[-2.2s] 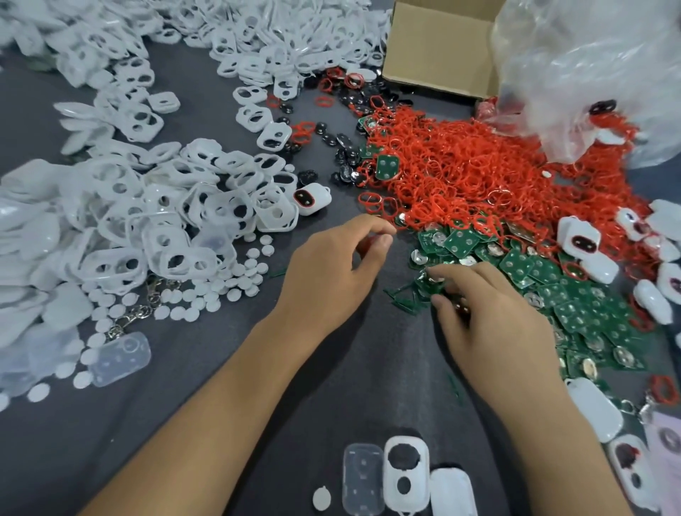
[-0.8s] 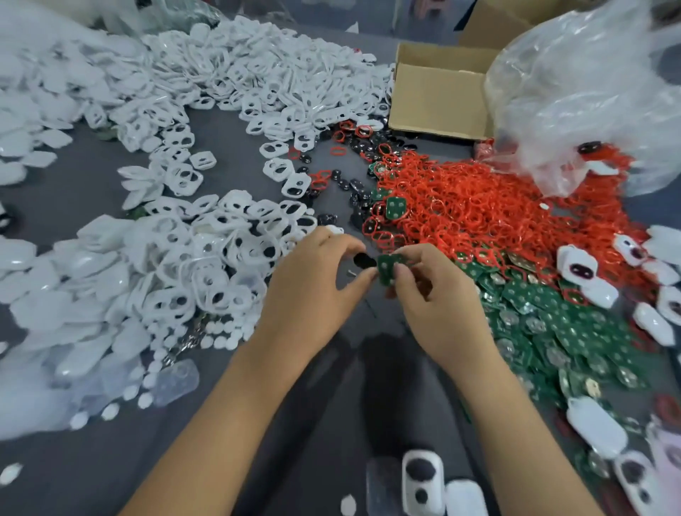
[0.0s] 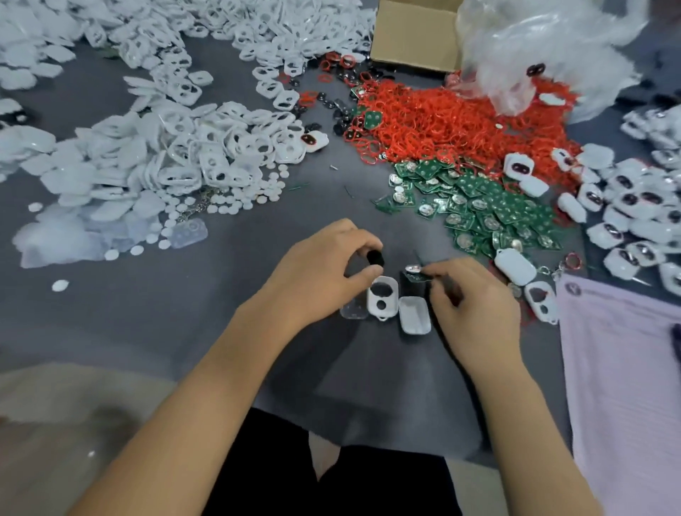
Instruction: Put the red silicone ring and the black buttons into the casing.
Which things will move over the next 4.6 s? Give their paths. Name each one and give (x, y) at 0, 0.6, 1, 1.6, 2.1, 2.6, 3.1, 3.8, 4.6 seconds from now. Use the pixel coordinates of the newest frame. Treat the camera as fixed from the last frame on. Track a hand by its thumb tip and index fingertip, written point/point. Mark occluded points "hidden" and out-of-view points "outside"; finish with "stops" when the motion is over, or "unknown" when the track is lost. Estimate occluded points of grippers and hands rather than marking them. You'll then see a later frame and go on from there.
black oval button piece: (375, 257) (390, 235) (421, 232) (421, 244) (381, 258) (382, 261) (382, 261) hidden hidden
red silicone ring: hidden hidden (341, 226) (305, 223) (325, 223) (345, 223) (435, 224) (421, 235) (328, 217)
white casing with two holes: (382, 297) (382, 297) (382, 297) (382, 297) (382, 297) (382, 297) (382, 297) (370, 260) (318, 222)
left hand: (380, 264)/(382, 244) (390, 243)/(393, 233) (337, 231)/(357, 209) (310, 225)/(326, 216) (307, 214)/(326, 219) (339, 226)/(342, 204) (390, 280)/(381, 247) (377, 270)/(373, 234) (319, 220)/(331, 206)
right hand: (440, 286)/(426, 273) (426, 260)/(425, 233) (418, 239)/(417, 231) (431, 247)/(429, 234) (388, 256)/(384, 246) (413, 238)/(405, 236) (443, 229)/(447, 232) (432, 236)/(429, 228) (345, 222)/(339, 217)

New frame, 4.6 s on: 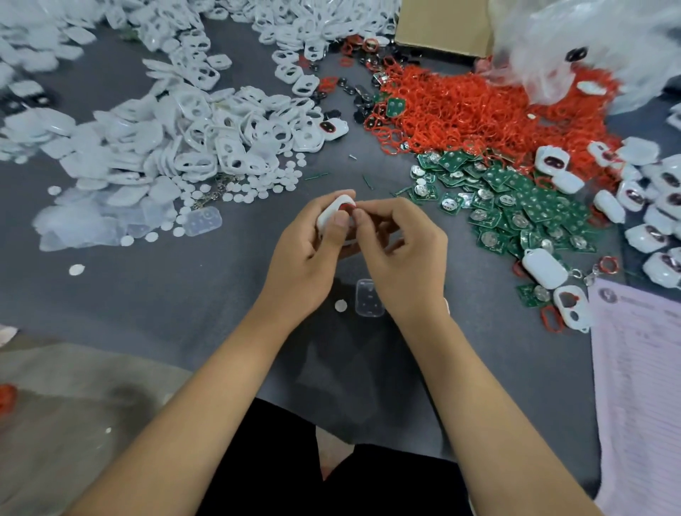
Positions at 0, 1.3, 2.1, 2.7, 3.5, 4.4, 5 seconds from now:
red silicone ring: (347, 209) (355, 213) (364, 218) (365, 220) (366, 221) (362, 220) (356, 222)
white casing with two holes: (335, 214) (349, 220) (358, 224) (358, 231) stops
left hand: (337, 211)/(350, 197) (350, 214)/(359, 222) (353, 227)/(364, 219) (342, 210)/(362, 228) (356, 220)/(368, 228) (347, 217)/(368, 232) (359, 231)/(364, 235)
right hand: (364, 214)/(358, 209) (365, 229)/(365, 204) (369, 227)/(367, 210) (366, 232)/(368, 214) (368, 233)/(365, 215) (378, 219)/(360, 227) (369, 216)/(360, 235)

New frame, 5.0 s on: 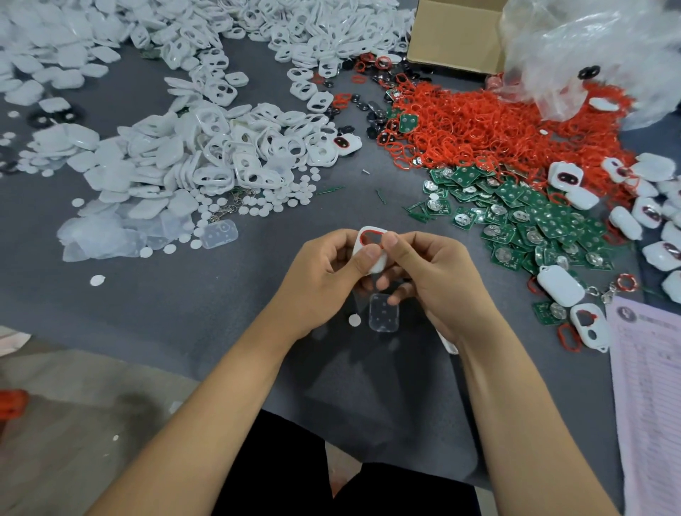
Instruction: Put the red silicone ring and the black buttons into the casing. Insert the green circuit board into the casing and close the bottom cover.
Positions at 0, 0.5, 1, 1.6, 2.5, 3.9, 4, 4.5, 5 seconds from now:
black oval button piece: hidden hidden hidden (414, 273) (417, 278) (432, 264) (431, 264) (439, 262) (422, 262)
red silicone ring: (371, 237) (371, 235) (367, 236) (372, 240) (374, 244) (386, 262) (386, 262) (392, 257) hidden
white casing with two holes: (370, 249) (371, 243) (365, 242) (369, 245) (370, 249) (390, 265) (390, 264) (389, 265) (396, 266)
left hand: (373, 247)/(378, 250) (369, 244)/(379, 239) (363, 238)/(372, 241) (380, 250)/(381, 227) (392, 270)/(380, 227) (388, 272)/(402, 264) (388, 269)/(402, 265) (378, 247)/(405, 261) (389, 263)/(399, 253)
right hand: (385, 232)/(375, 251) (388, 233)/(377, 236) (399, 235)/(389, 244) (469, 267)/(457, 264) (413, 285)/(416, 271) (416, 274)/(433, 252) (418, 273)/(432, 251) (428, 263)/(434, 255) (423, 270)/(424, 247)

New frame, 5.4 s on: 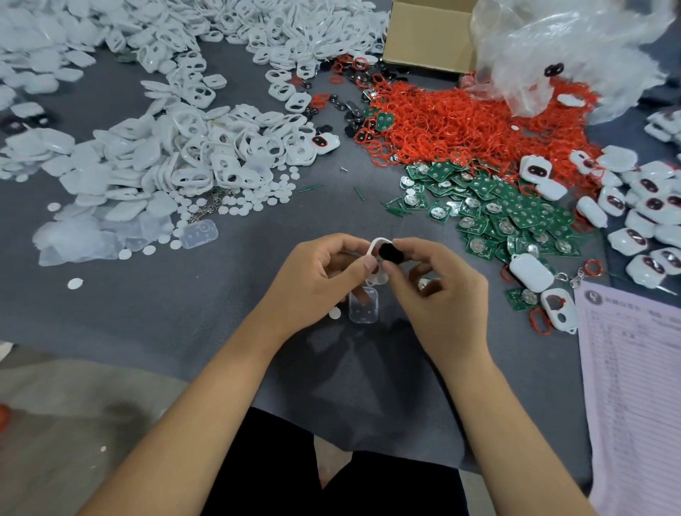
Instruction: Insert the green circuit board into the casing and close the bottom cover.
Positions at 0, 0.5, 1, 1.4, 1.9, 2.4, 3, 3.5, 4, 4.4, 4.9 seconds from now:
black oval button piece: (390, 253) (378, 258) (372, 256) (373, 256) (376, 260) (376, 262) (375, 250) (375, 254) (376, 257) (370, 261) (370, 256)
right hand: (390, 266)/(394, 246) (380, 268)/(381, 248) (381, 265)/(388, 247) (386, 258)/(383, 249) (389, 257)/(384, 253) (389, 260)/(386, 264) (381, 260)/(382, 248) (386, 258)/(385, 255) (385, 257)/(381, 254) (379, 261)/(376, 264) (384, 255)/(384, 242)

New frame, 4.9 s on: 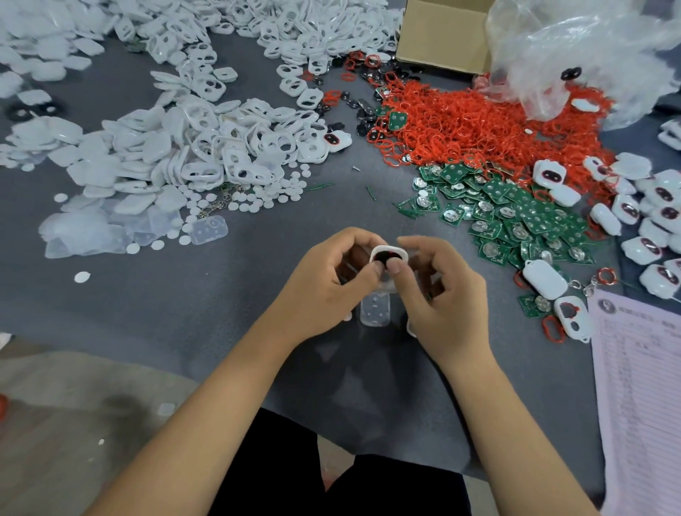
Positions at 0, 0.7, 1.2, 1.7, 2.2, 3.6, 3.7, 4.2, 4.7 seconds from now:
black oval button piece: (387, 259) (352, 236) (355, 240) (349, 226) (344, 225) (367, 246) (372, 248) (377, 250) (379, 251)
white casing with two holes: (388, 266) (350, 245) (354, 249) (353, 233) (350, 230) (377, 248) (381, 252) (386, 255) (386, 256)
small white round button: (348, 317) (348, 317) (348, 317) (348, 317) (348, 317) (402, 256) (396, 257) stops
left hand: (375, 262)/(386, 253) (358, 240)/(365, 244) (359, 240)/(373, 234) (335, 247)/(356, 209) (341, 238)/(350, 206) (363, 240)/(374, 250) (369, 243)/(378, 252) (376, 255)/(393, 246) (375, 255)/(389, 249)
right hand: (400, 258)/(400, 245) (457, 254)/(447, 244) (422, 264)/(417, 268) (439, 257)/(434, 261) (336, 316)/(351, 298) (404, 259)/(407, 252) (403, 259)/(405, 257) (402, 260)/(402, 260) (402, 264)/(400, 264)

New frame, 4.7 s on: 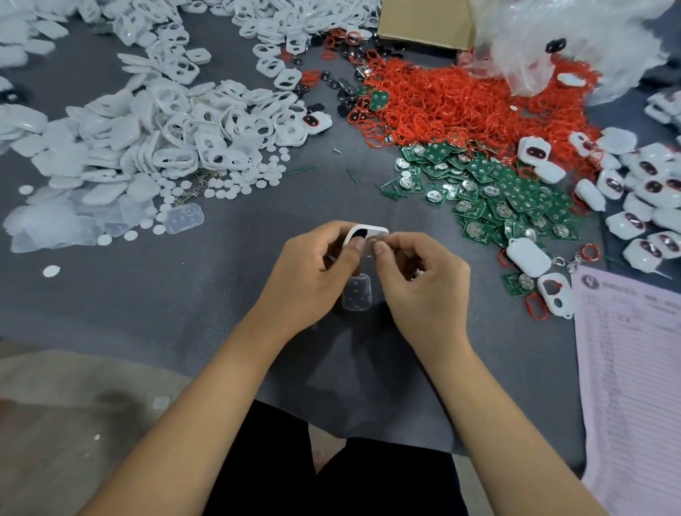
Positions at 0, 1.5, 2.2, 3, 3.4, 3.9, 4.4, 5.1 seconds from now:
left hand: (355, 238)/(370, 231) (360, 244)/(369, 235) (368, 248)/(376, 235) (354, 247)/(363, 249) (351, 243)/(357, 243) (350, 244)/(356, 241) (351, 249)/(352, 245) (349, 234)/(363, 237)
right hand: (383, 246)/(380, 246) (381, 241)/(376, 236) (379, 241)/(380, 245) (378, 241)/(382, 251) (376, 238)/(371, 239) (372, 239)/(367, 245) (368, 244)/(372, 257) (384, 245)/(377, 235)

